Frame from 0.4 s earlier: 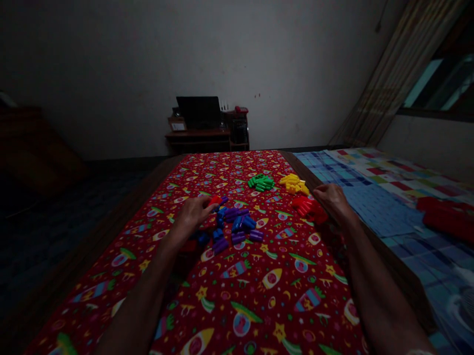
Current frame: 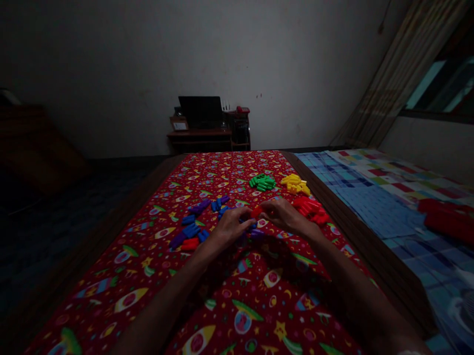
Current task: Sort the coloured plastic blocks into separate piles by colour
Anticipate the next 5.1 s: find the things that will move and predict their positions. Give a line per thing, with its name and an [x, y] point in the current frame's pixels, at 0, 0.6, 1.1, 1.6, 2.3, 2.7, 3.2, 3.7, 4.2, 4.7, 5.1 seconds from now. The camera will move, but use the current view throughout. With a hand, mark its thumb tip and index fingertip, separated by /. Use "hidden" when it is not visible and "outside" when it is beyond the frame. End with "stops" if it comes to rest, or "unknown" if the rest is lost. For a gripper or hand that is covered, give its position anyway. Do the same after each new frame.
red plastic block: [256, 212] [317, 206] hidden hidden hidden hidden hidden hidden hidden hidden hidden
red plastic block: [190, 244] [194, 243] [228, 230] [303, 200] hidden hidden hidden hidden hidden hidden hidden
purple plastic block: hidden hidden hidden hidden hidden hidden hidden [253, 231] [248, 228] [261, 204] [263, 209]
left hand: [255, 220]/[254, 219] [190, 253]/[194, 245] [226, 235]/[226, 234] [217, 222]/[222, 220] [184, 214]/[187, 206] unknown
right hand: [261, 215]/[264, 220] [314, 212]/[314, 209] [253, 233]/[247, 221] [301, 195]/[301, 196] [252, 217]/[251, 204] [225, 207]/[222, 200] [239, 215]/[231, 212] [262, 202]/[264, 207] [248, 234]/[244, 230] [258, 205]/[254, 198] [243, 227]/[241, 229]

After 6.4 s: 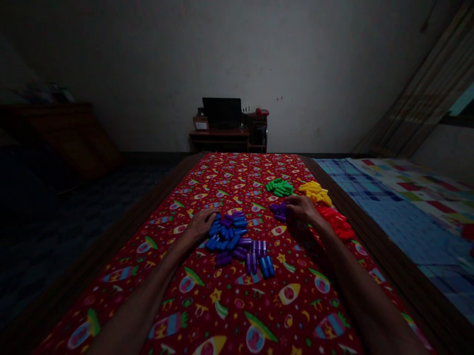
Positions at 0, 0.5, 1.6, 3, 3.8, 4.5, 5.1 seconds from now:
purple plastic block: [227, 221] hidden [239, 214] hidden hidden hidden hidden
left hand: [217, 214]/[222, 212] [241, 219]/[244, 211] [243, 222]/[240, 217] [245, 221]/[244, 216] unknown
right hand: [288, 205]/[281, 202] [283, 198]/[277, 198] [259, 214]/[253, 207] [251, 218]/[245, 212] [277, 199]/[272, 201] [284, 206]/[274, 200] [249, 220]/[242, 217]

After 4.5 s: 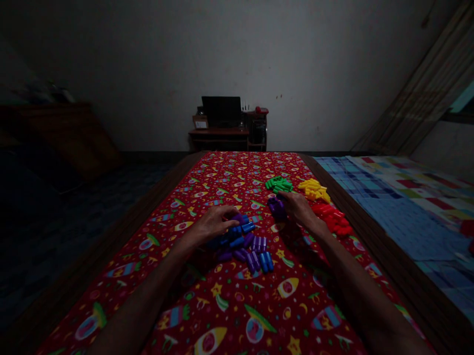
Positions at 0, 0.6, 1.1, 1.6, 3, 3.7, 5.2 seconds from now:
purple plastic block: [236, 217] [241, 210] [285, 202] hidden hidden hidden hidden
purple plastic block: [253, 261] [253, 261] [253, 261] [253, 261] [253, 265] [258, 219] hidden
left hand: [237, 222]/[239, 219] [240, 217]/[242, 210] [255, 245]/[261, 242] [232, 224]/[237, 220] [250, 262]/[253, 251] [248, 237]/[251, 227] [238, 247]/[240, 241]
right hand: [282, 204]/[273, 197] [248, 217]/[241, 214] [286, 196]/[286, 206] [265, 229]/[266, 228] [285, 212]/[281, 214] [258, 221]/[259, 225] [271, 207]/[270, 213]

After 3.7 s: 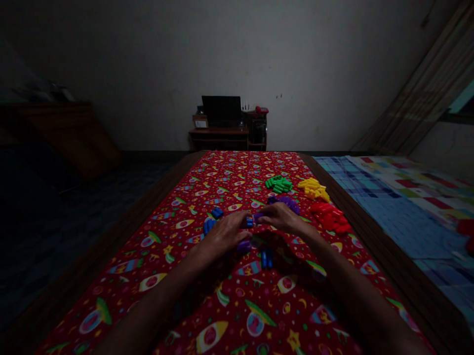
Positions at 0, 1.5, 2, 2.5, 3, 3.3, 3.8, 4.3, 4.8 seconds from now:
purple plastic block: [244, 245] [241, 239] [249, 221] [283, 202] hidden hidden hidden hidden hidden
left hand: [248, 235]/[252, 225] [239, 244]/[241, 239] [251, 228]/[254, 215] [216, 201]/[218, 199] [221, 209]/[225, 204] [233, 215]/[239, 207] [235, 253]/[232, 218] [234, 224]/[233, 218] [228, 221]/[232, 220]
right hand: [259, 219]/[260, 223] [271, 205]/[270, 211] [252, 218]/[253, 222] [285, 196]/[282, 199] [263, 207]/[264, 217] [266, 276]/[261, 233] [232, 219]/[228, 212] [241, 233]/[235, 221] [243, 226]/[239, 215]

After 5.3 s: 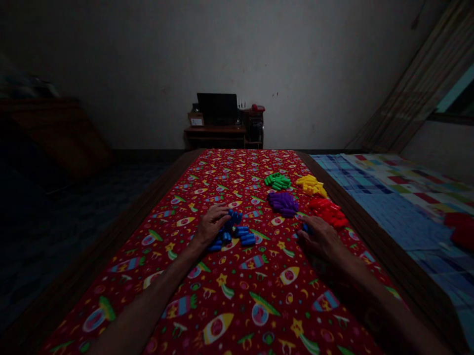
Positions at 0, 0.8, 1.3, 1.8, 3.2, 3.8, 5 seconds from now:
blue plastic block: [247, 240] [262, 243] [266, 243] [272, 249] hidden hidden hidden
blue plastic block: hidden [231, 217] [231, 217] [231, 217] [231, 218] [272, 229] hidden
blue plastic block: hidden hidden [219, 233] [219, 233] [219, 233] [219, 233] [228, 233]
left hand: [230, 216]/[231, 217] [254, 248]/[255, 236] [262, 252]/[267, 241] [272, 253]/[271, 243] [235, 224]/[236, 214] [256, 240]/[258, 226] [235, 236]/[236, 223]
right hand: [301, 231]/[297, 222] [313, 224]/[310, 225] [313, 233]/[313, 235] [280, 258]/[269, 247] [309, 220]/[310, 227] [272, 229]/[267, 227] [309, 231]/[302, 228]

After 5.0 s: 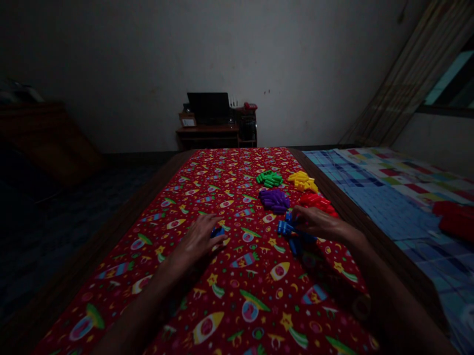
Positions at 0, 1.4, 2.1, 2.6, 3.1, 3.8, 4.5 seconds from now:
blue plastic block: [218, 233] [230, 231] [286, 225] hidden hidden hidden hidden
blue plastic block: hidden hidden [206, 246] [267, 226] hidden hidden hidden
left hand: [225, 236]/[226, 222] [233, 238]/[233, 220] [209, 250]/[211, 244] [270, 233]/[269, 225] [289, 257]/[285, 216] [264, 225]/[268, 208] [181, 208]/[185, 207]
right hand: [298, 227]/[292, 224] [283, 212]/[283, 218] [286, 225]/[280, 220] [320, 182]/[315, 185] [341, 189]/[334, 191] [328, 185]/[325, 188] [323, 176]/[321, 179]

